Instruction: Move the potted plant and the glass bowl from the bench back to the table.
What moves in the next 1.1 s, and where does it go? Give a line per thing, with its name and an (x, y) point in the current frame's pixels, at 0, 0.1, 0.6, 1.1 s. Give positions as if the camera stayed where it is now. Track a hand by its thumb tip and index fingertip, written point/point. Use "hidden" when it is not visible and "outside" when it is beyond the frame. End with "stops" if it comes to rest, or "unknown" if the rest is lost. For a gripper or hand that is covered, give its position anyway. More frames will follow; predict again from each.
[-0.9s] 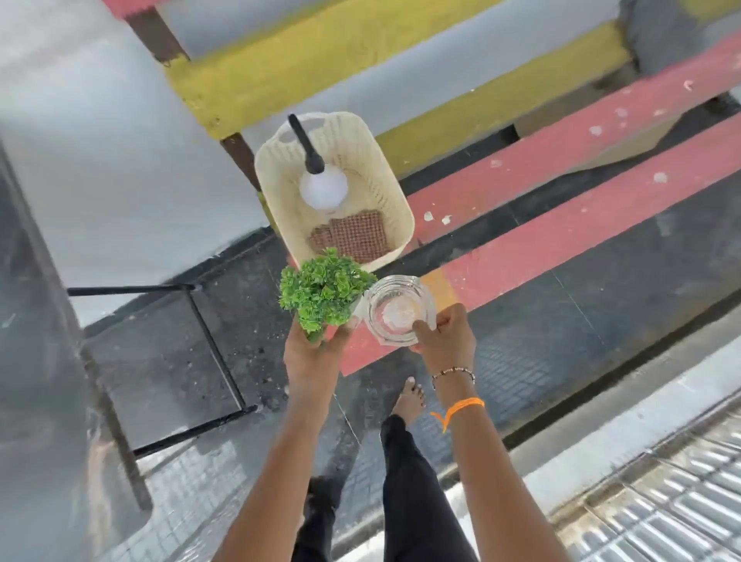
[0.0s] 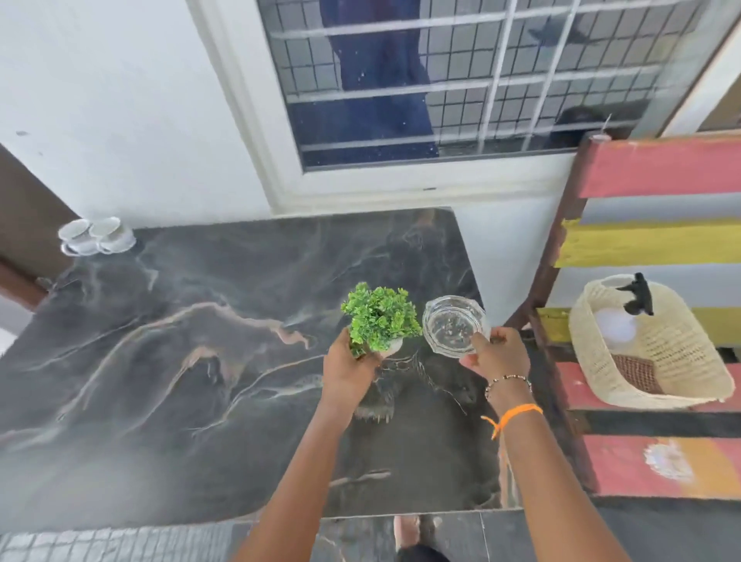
small green potted plant: (380, 319) (381, 306) (401, 229) (408, 198)
clear glass bowl: (455, 326) (450, 308) (443, 241) (440, 216)
left hand: (384, 355)/(376, 329) (378, 339)/(373, 313) (404, 248)/(395, 233) (408, 218)/(409, 207)
right hand: (473, 338)/(482, 335) (465, 318)/(476, 314) (454, 246)/(462, 245) (449, 228)/(457, 221)

